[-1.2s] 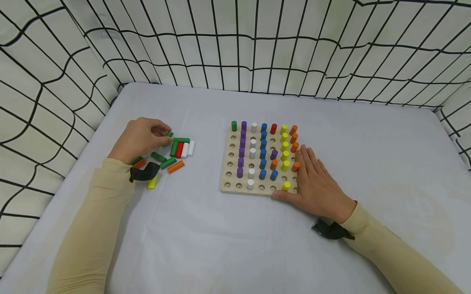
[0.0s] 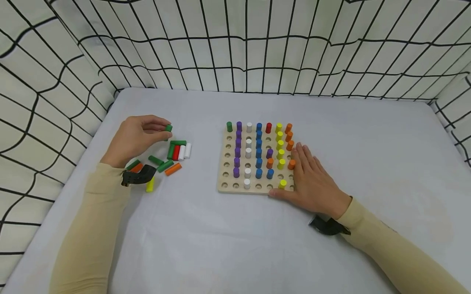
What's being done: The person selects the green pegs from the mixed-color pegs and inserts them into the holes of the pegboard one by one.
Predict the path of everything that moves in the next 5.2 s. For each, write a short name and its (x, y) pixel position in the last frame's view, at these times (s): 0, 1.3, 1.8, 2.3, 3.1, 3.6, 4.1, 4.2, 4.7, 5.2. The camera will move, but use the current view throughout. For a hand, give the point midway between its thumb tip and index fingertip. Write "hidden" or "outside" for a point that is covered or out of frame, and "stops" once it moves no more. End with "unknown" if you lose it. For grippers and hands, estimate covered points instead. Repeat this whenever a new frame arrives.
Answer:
green peg: (168, 129) (198, 124) (208, 126) (218, 126) (224, 129) (227, 131) stops
left hand: (163, 131) (191, 127) (202, 126) (212, 126) (217, 128) (220, 131) stops

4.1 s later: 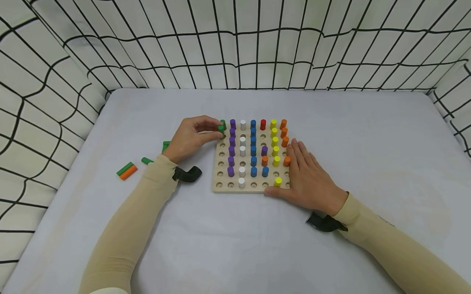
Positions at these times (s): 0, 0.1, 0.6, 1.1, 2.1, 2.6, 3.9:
left hand: (214, 132) (214, 132) (214, 132) (214, 132) (210, 129) (201, 125) (165, 130)

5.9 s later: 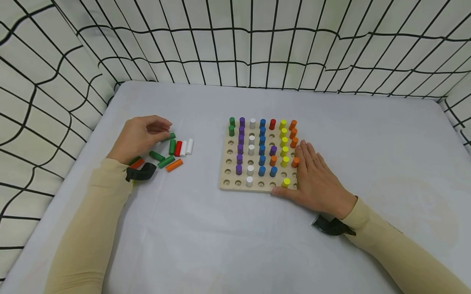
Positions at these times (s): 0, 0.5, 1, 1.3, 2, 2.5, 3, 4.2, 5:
green peg: (170, 136) (166, 133) (162, 135) (162, 132) (164, 128) (166, 126) (176, 126) (207, 127) (223, 128)
left hand: (164, 132) (160, 134) (159, 136) (158, 134) (159, 130) (162, 126) (169, 125) (199, 125) (214, 127)

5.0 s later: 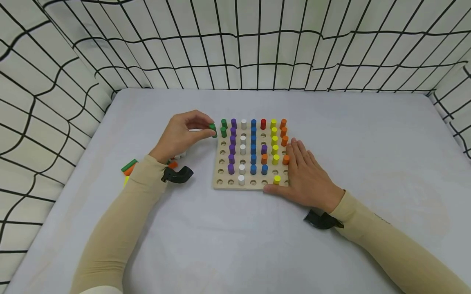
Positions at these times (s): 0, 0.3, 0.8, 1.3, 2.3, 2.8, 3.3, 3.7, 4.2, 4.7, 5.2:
green peg: (213, 130) (217, 132) (220, 135) (222, 138) stops
left hand: (206, 129) (208, 132) (212, 135) (214, 137) (213, 139) (211, 137) (202, 134) (190, 132) (171, 133) (161, 139) (158, 144)

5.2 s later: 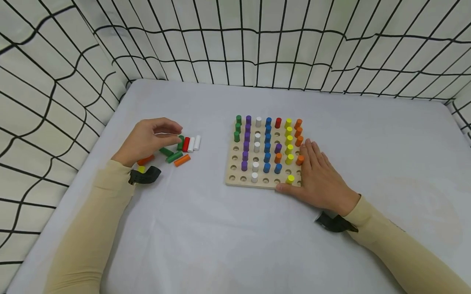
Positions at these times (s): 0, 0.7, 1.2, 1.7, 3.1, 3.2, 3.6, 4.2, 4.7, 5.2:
green peg: (180, 143) (180, 141) (180, 140) (181, 139) (187, 135) (189, 133) (198, 133) (215, 137) (225, 139) (232, 141)
left hand: (173, 136) (175, 138) (174, 137) (174, 138) (180, 134) (181, 133) (190, 132) (206, 136) (216, 139) (223, 141)

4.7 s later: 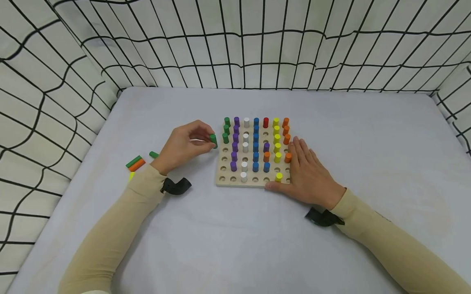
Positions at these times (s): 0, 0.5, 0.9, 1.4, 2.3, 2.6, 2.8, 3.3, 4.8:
green peg: (213, 141) (220, 143) (224, 144) stops
left hand: (205, 141) (211, 143) (214, 144) (215, 145) (216, 146) (215, 147) (214, 146) (211, 146) (184, 140)

